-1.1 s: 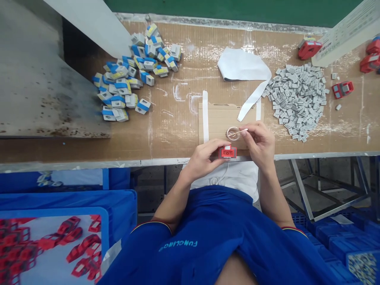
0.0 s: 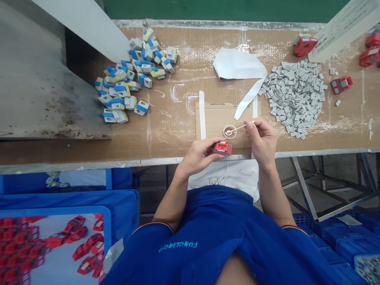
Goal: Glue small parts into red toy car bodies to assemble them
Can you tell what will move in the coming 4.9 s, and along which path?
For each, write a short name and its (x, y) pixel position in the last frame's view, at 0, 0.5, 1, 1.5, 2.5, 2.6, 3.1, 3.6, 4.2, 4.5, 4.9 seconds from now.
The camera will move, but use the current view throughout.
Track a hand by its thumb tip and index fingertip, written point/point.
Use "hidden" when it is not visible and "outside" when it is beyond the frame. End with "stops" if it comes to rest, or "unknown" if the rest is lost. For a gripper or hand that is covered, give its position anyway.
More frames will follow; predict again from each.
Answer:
thin glue swab: (239, 127) (237, 143) (230, 146) (227, 144) (232, 143) (233, 143) (235, 129) (236, 129) stops
right hand: (248, 122)/(244, 126) (243, 142)/(238, 143) (234, 144)/(229, 147) (230, 143)/(225, 146) (235, 142)/(231, 145) (236, 142)/(232, 145) (236, 126)/(234, 130) (242, 125)/(238, 130) (241, 122)/(238, 125) (240, 122)/(238, 125) (244, 120)/(242, 124)

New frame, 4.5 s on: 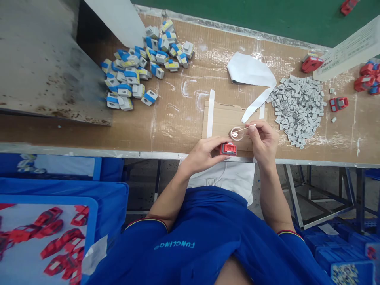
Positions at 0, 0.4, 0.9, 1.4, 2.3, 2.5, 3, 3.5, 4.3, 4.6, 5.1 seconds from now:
red toy car body: (229, 149) (229, 149) (229, 148) (229, 149) (229, 150) (229, 149) (226, 148) (224, 147) (197, 152) (170, 157) (163, 157)
thin glue swab: (244, 129) (245, 129) (242, 142) (238, 144) (240, 145) (240, 143) (243, 130) (242, 136) stops
left hand: (230, 157)/(232, 143) (230, 157)/(233, 144) (231, 158)/(233, 143) (231, 157)/(234, 143) (230, 158)/(234, 144) (231, 158)/(233, 143) (229, 158)/(231, 143) (225, 158)/(230, 141) (196, 162)/(203, 143) (168, 171)/(176, 147) (162, 172)/(166, 143)
right hand: (249, 125)/(245, 128) (253, 124)/(249, 128) (246, 139)/(241, 140) (240, 142)/(236, 144) (243, 141)/(239, 145) (242, 140)/(237, 144) (248, 128)/(243, 127) (228, 158)/(232, 140) (259, 107)/(255, 104) (175, 65)/(168, 62) (196, 85)/(194, 82)

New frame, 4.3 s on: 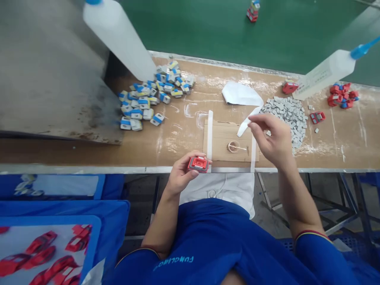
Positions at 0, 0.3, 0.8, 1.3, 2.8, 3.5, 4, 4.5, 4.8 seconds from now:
red toy car body: (199, 164) (175, 170) (170, 170) (192, 149) (194, 178) (201, 161) (201, 163) (211, 165) (212, 169)
white, blue and yellow toy part: hidden hidden (192, 101) hidden (208, 178) (213, 156) (208, 154) (199, 157) (197, 164)
left hand: (198, 174)/(204, 156) (173, 183)/(180, 161) (169, 184)/(172, 157) (192, 154)/(191, 142) (196, 193)/(199, 162) (208, 167)/(208, 148) (211, 165)/(211, 146) (209, 173)/(209, 150) (207, 178)/(206, 152)
right hand: (249, 123)/(246, 121) (179, 93)/(173, 91) (196, 106)/(194, 104) (207, 120)/(204, 120) (207, 185)/(206, 170) (214, 164)/(212, 148) (205, 170)/(203, 141) (211, 170)/(198, 136) (212, 176)/(191, 147)

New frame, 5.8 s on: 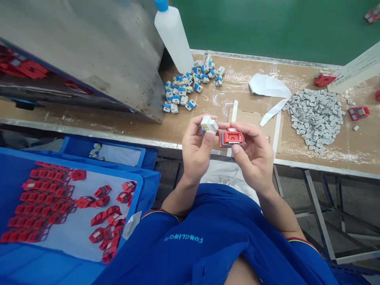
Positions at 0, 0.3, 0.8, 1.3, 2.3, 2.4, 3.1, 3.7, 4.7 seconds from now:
red toy car body: (232, 139) (223, 141) (218, 148) (218, 149) (215, 150) (215, 151) (212, 147) (206, 147) (206, 148)
white, blue and yellow toy part: (209, 125) (202, 121) (195, 123) (189, 127) (187, 138) (188, 142) (189, 131) (179, 119) (179, 129)
left hand: (211, 132)/(213, 119) (197, 119)/(209, 114) (190, 125)/(203, 116) (186, 132)/(193, 115) (188, 147)/(187, 121) (191, 148)/(189, 125) (182, 131)/(189, 116) (171, 121)/(189, 111) (168, 133)/(184, 118)
right hand: (232, 146)/(233, 129) (224, 148)/(224, 129) (217, 156)/(213, 147) (216, 158)/(214, 139) (214, 157)/(215, 145) (214, 158)/(215, 147) (212, 156)/(209, 138) (213, 156)/(207, 144) (217, 153)/(208, 146)

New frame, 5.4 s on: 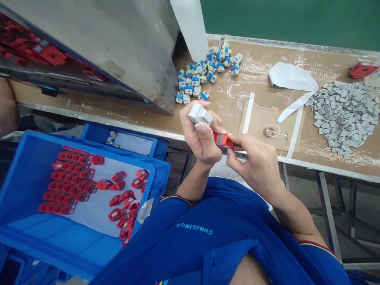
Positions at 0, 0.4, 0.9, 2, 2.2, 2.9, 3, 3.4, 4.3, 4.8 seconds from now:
red toy car body: (223, 141) (226, 139) (223, 138) (252, 140) (255, 142) (254, 136) (253, 135) (253, 132) (259, 149) (258, 153)
white, blue and yellow toy part: (200, 116) (211, 106) (203, 109) (240, 128) (242, 132) (242, 131) (240, 130) (242, 127) (263, 133) (263, 135)
left hand: (194, 121)/(207, 106) (208, 107)/(216, 102) (198, 110)/(209, 102) (252, 147)/(245, 125) (251, 148)/(248, 130) (251, 143)/(246, 129) (250, 144)/(246, 131) (249, 141)/(247, 126) (260, 165)/(269, 121) (259, 166)/(265, 126)
right hand: (234, 148)/(226, 144) (230, 148)/(221, 142) (231, 146)/(221, 137) (241, 148)/(243, 126) (240, 150)/(242, 127) (242, 146)/(245, 126) (240, 146)/(243, 128) (242, 142)/(245, 127) (255, 159)/(270, 124) (263, 162)/(272, 129)

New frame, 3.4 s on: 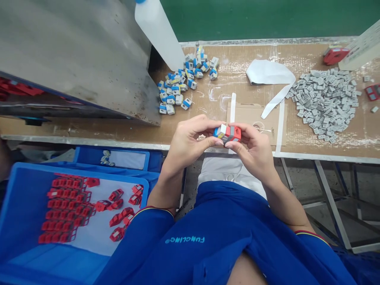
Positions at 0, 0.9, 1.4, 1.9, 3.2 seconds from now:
red toy car body: (233, 134) (235, 151) (234, 155) (226, 153) hidden
white, blue and yellow toy part: (221, 131) (236, 135) (237, 137) (228, 138) hidden
left hand: (230, 143)/(227, 128) (240, 167)/(238, 123) (239, 167)/(236, 128) (229, 168)/(226, 129) unknown
right hand: (221, 146)/(225, 130) (235, 161)/(239, 125) (241, 163)/(242, 130) (226, 161)/(232, 131) unknown

